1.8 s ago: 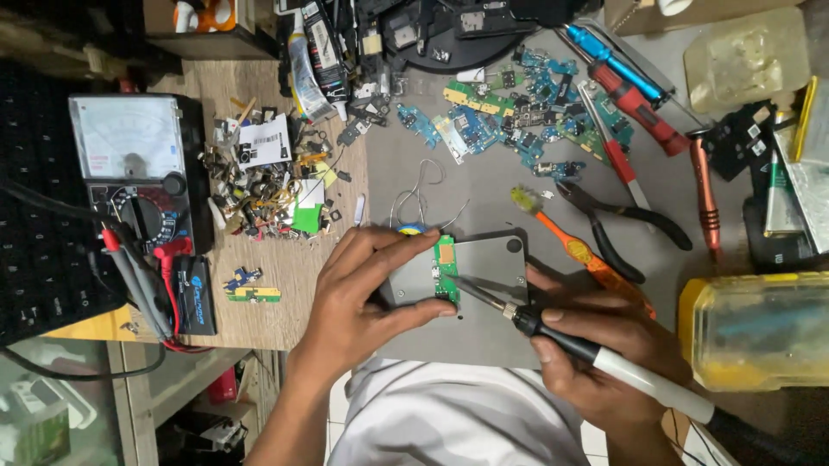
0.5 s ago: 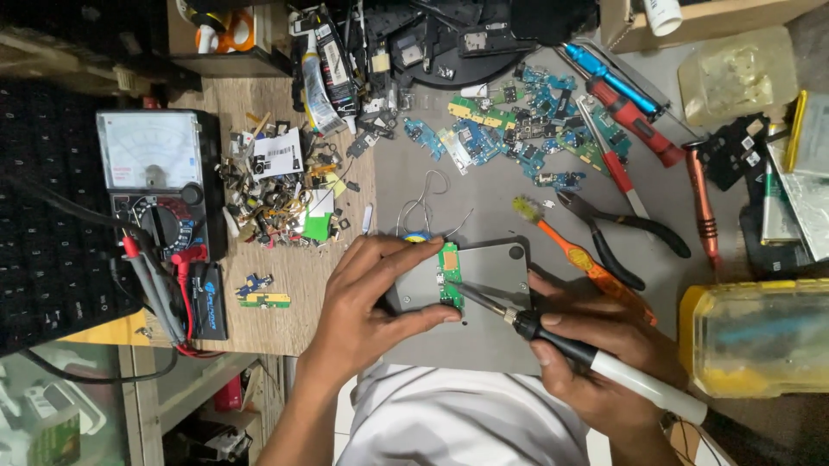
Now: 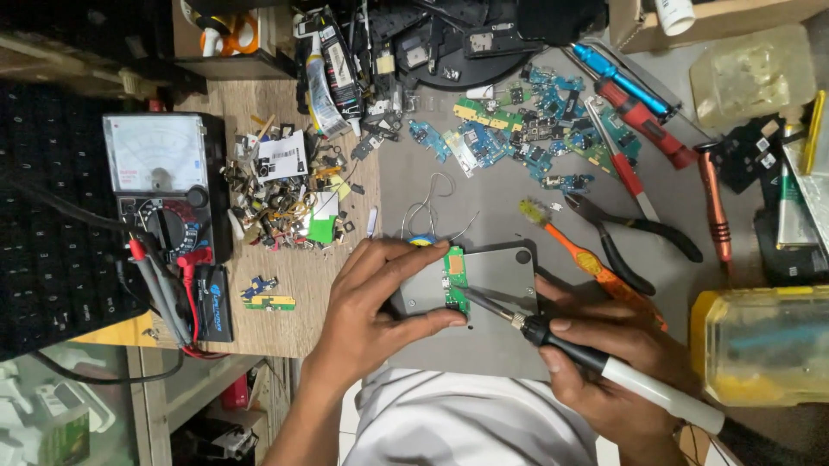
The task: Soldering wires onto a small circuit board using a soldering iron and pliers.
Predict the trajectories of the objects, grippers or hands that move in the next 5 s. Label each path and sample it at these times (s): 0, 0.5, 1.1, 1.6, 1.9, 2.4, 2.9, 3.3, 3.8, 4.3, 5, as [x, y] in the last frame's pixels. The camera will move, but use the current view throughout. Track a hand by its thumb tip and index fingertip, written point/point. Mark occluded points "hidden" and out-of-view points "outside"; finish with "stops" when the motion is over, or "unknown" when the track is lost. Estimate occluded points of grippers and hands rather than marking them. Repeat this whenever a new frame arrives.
right hand: [545, 342]/[553, 320] [545, 356]/[547, 316] [549, 362]/[556, 322] [549, 348]/[552, 321] [548, 359]/[552, 325] [550, 365]/[554, 325] [545, 355]/[556, 321] [548, 359]/[551, 321] [550, 367]/[553, 323] stops

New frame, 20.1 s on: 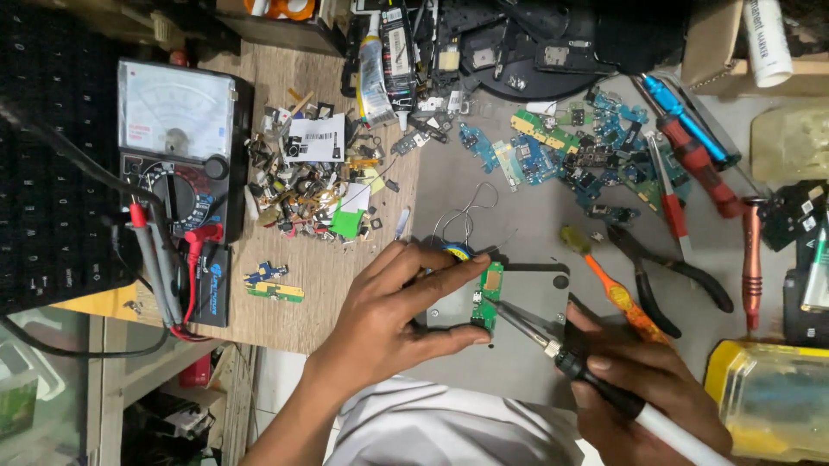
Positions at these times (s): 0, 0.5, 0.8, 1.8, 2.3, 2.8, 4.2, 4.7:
soldering iron with black and white handle: [624, 400] [625, 401] [624, 401] [624, 400] [628, 401] [624, 400] [632, 390] [645, 374]
right hand: [577, 380]/[587, 358] [578, 378]/[588, 361] [578, 377]/[589, 361] [578, 379]/[587, 358] [580, 378]/[589, 360] [576, 376]/[586, 360] [604, 381]/[592, 350] [626, 372]/[631, 342]

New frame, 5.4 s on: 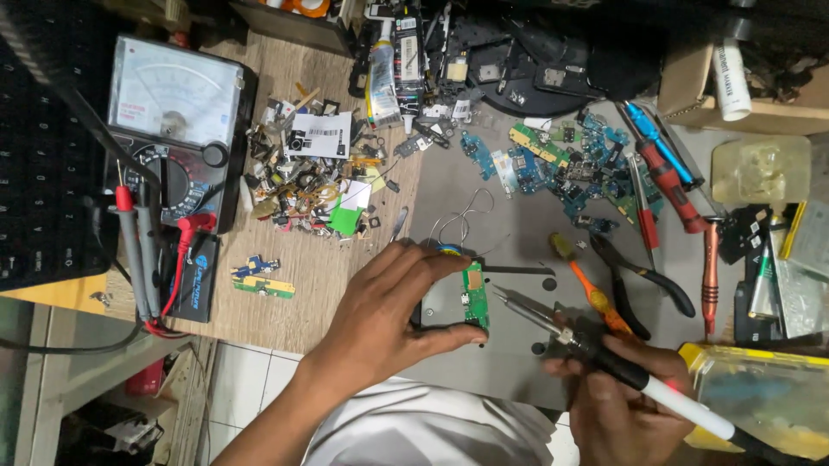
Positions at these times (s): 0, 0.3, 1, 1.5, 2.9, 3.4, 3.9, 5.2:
soldering iron with black and white handle: [614, 364] [611, 380] [599, 378] [599, 377] [595, 381] stops
right hand: [600, 369]/[613, 341] [592, 368]/[593, 346] [576, 355]/[563, 346] [576, 358]/[571, 353] [567, 357]/[558, 328] [567, 356]/[557, 328] [573, 356]/[558, 343] [575, 359]/[560, 345]

